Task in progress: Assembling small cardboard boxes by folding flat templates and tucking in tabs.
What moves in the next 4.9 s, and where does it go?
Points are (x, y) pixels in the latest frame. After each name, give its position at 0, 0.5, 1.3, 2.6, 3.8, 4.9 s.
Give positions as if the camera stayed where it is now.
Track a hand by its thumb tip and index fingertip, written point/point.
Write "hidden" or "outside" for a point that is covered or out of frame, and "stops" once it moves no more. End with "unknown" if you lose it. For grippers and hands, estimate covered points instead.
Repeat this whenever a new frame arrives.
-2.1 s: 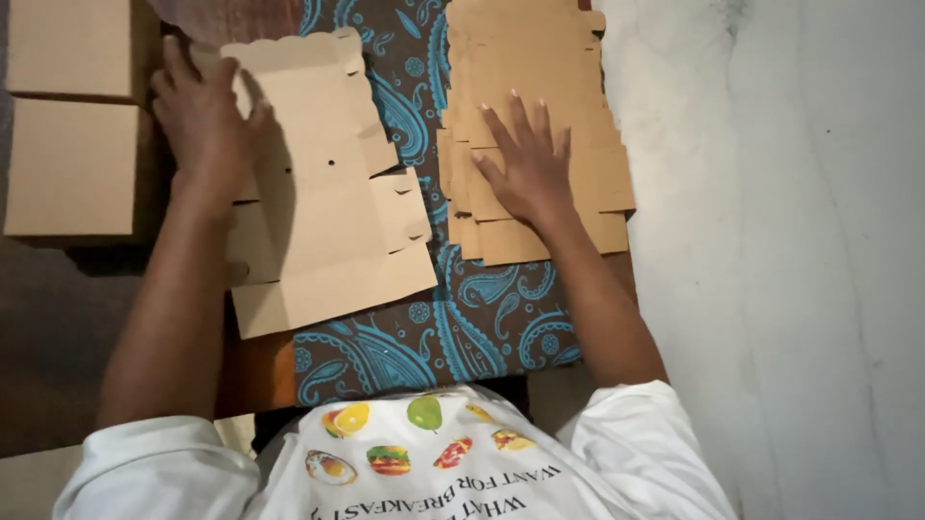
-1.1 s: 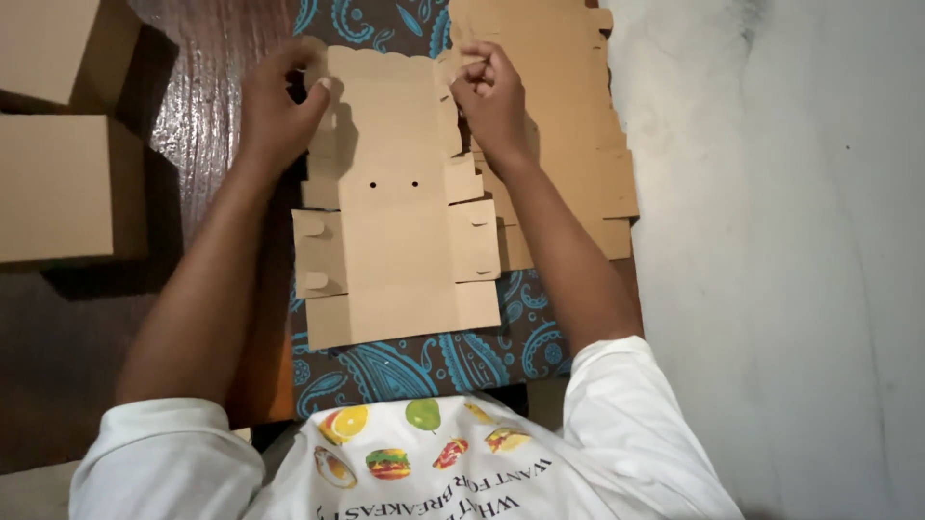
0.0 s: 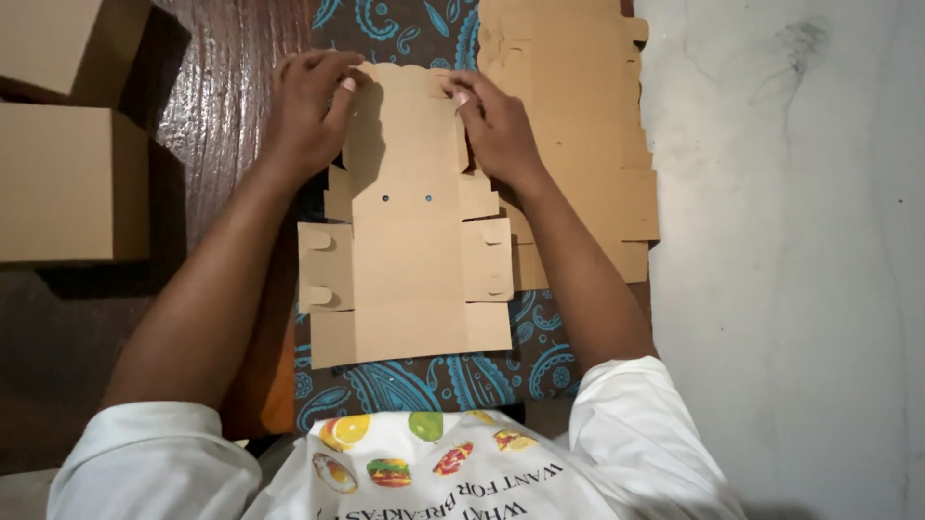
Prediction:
flat die-cut cardboard box template: (408, 212) (408, 212) (409, 212) (403, 208) (399, 165) (390, 158)
left hand: (346, 82)/(360, 62) (354, 83)/(360, 57) (328, 71)/(332, 49) (351, 132)/(346, 95) (308, 86)/(303, 94) (334, 138)/(348, 123)
right hand: (460, 94)/(447, 81) (455, 100)/(444, 80) (488, 92)/(490, 69) (449, 128)/(442, 116) (476, 121)/(467, 100) (443, 137)/(446, 142)

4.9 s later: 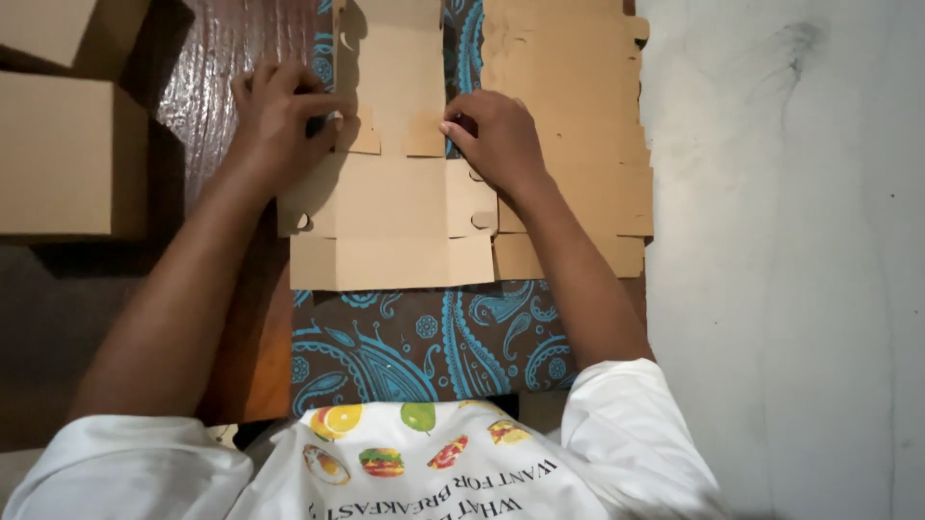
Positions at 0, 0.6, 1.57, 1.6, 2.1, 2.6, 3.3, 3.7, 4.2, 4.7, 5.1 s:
flat die-cut cardboard box template: (392, 144) (394, 151) (400, 112) (400, 116) (404, 116) (403, 117) (403, 120) stops
left hand: (336, 123)/(350, 108) (348, 145)/(347, 119) (310, 130)/(298, 97) (311, 131)/(302, 98) (346, 157)/(361, 146) (354, 160)/(360, 143) (352, 178)/(356, 140) (357, 202)/(358, 141) (316, 176)/(319, 182) (368, 212)/(378, 197) (354, 228)/(371, 203)
right hand: (446, 124)/(449, 129) (433, 169)/(447, 130) (474, 131)/(489, 88) (473, 137)/(486, 93) (449, 155)/(428, 142) (450, 140)/(449, 134) (455, 171)/(445, 144) (456, 202)/(442, 147) (492, 186)/(476, 170) (448, 211)/(439, 197) (458, 231)/(441, 209)

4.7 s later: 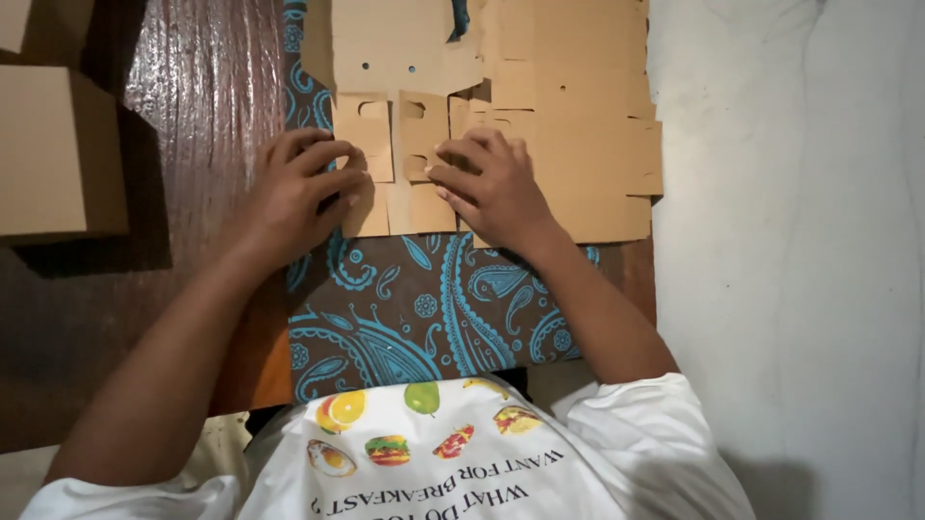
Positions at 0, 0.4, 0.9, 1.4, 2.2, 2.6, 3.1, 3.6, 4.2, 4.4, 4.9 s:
flat die-cut cardboard box template: (390, 98) (391, 97) (394, 93) (394, 94) (395, 96) (393, 95) (393, 97) (394, 97) (396, 196) (396, 196) (391, 189)
left hand: (356, 193)/(365, 177) (343, 211)/(359, 184) (352, 248)/(362, 182) (352, 246)/(362, 184) (351, 245)/(359, 183) (350, 253)/(359, 160) (353, 265)/(364, 177) (331, 199)/(326, 164) (312, 174)/(317, 162) (376, 141)/(380, 101) (324, 98)/(324, 58)
right hand: (440, 188)/(430, 174) (452, 209)/(432, 187) (450, 234)/(430, 189) (450, 234)/(433, 192) (454, 239)/(432, 194) (443, 246)/(442, 180) (438, 253)/(422, 180) (449, 212)/(457, 175) (514, 178)/(495, 162) (452, 121)/(452, 112) (438, 71)/(442, 67)

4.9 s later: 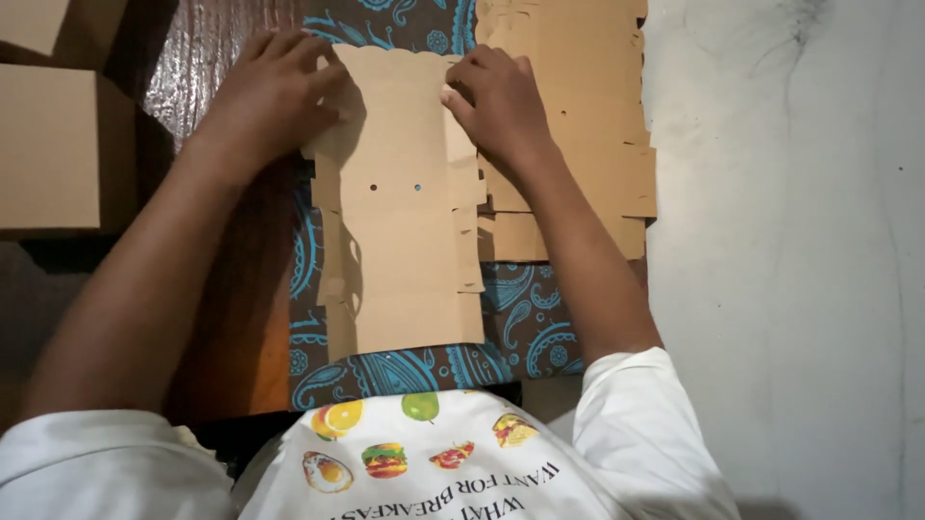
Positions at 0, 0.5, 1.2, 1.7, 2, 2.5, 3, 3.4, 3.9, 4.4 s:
flat die-cut cardboard box template: (397, 201) (398, 199) (396, 206) (398, 202) (398, 198) (397, 201) (392, 213) (392, 238) (389, 239) (398, 247)
left hand: (338, 112)/(340, 75) (349, 100)/(343, 31) (372, 127)/(369, 98) (397, 190)/(385, 125) (364, 203)/(352, 125) (412, 219)/(400, 143) (419, 241)/(434, 195) (445, 233)/(414, 237) (379, 279)/(379, 263) (387, 221)/(367, 192)
right hand: (447, 92)/(450, 88) (450, 89)/(437, 61) (444, 111)/(402, 93) (411, 192)/(403, 107) (435, 205)/(427, 142) (418, 75)/(405, 48) (458, 119)/(446, 111) (411, 173)/(419, 162) (406, 273)/(401, 249) (415, 205)/(396, 168)

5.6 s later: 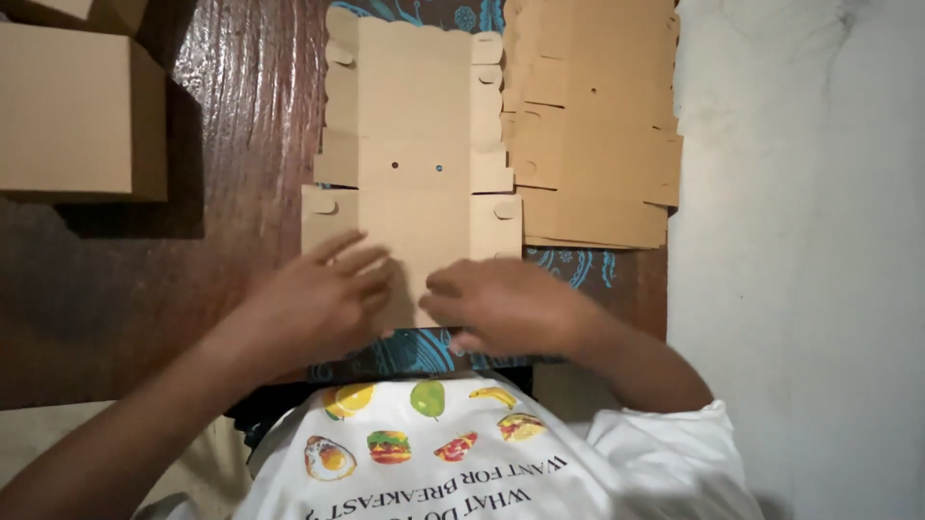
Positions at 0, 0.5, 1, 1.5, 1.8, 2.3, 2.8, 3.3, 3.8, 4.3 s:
flat die-cut cardboard box template: (416, 179) (417, 179) (410, 169) (414, 174) (422, 176) (423, 149) stops
left hand: (384, 327)/(389, 298) (364, 328)/(359, 297) (380, 270)/(381, 259) (364, 291)/(374, 241) (357, 289)/(353, 280) (342, 209)/(335, 172) (366, 167)/(352, 106) (408, 208)/(409, 151) (398, 216)/(402, 149) (349, 223)/(353, 131)
right hand: (455, 346)/(426, 304) (475, 310)/(468, 298) (461, 261)/(476, 251) (476, 294)/(471, 244) (487, 297)/(481, 287) (495, 223)/(521, 242) (490, 200)/(515, 140) (412, 233)/(406, 174) (444, 228)/(430, 174) (460, 186)/(469, 84)

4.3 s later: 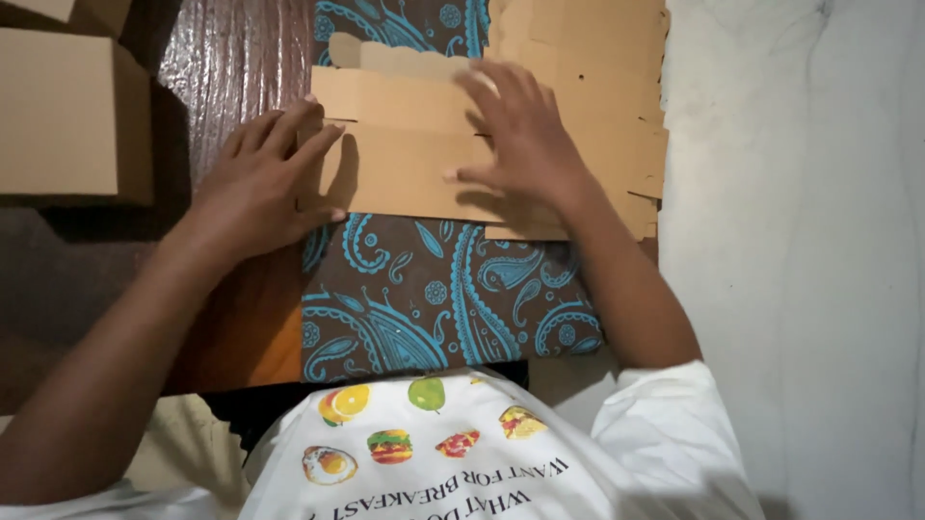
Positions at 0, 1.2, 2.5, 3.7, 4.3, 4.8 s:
flat die-cut cardboard box template: (410, 136) (420, 194) (417, 192) (412, 199) stops
left hand: (339, 218)/(341, 126) (337, 62)/(347, 37) (403, 100)/(408, 58) (356, 62)/(361, 51) (364, 55)/(371, 49) (358, 45)/(360, 40)
right hand: (450, 179)/(456, 76) (496, 76)/(494, 33) (473, 85)/(463, 28) (462, 75)/(452, 76) (473, 76)/(480, 48) (476, 82)/(462, 64)

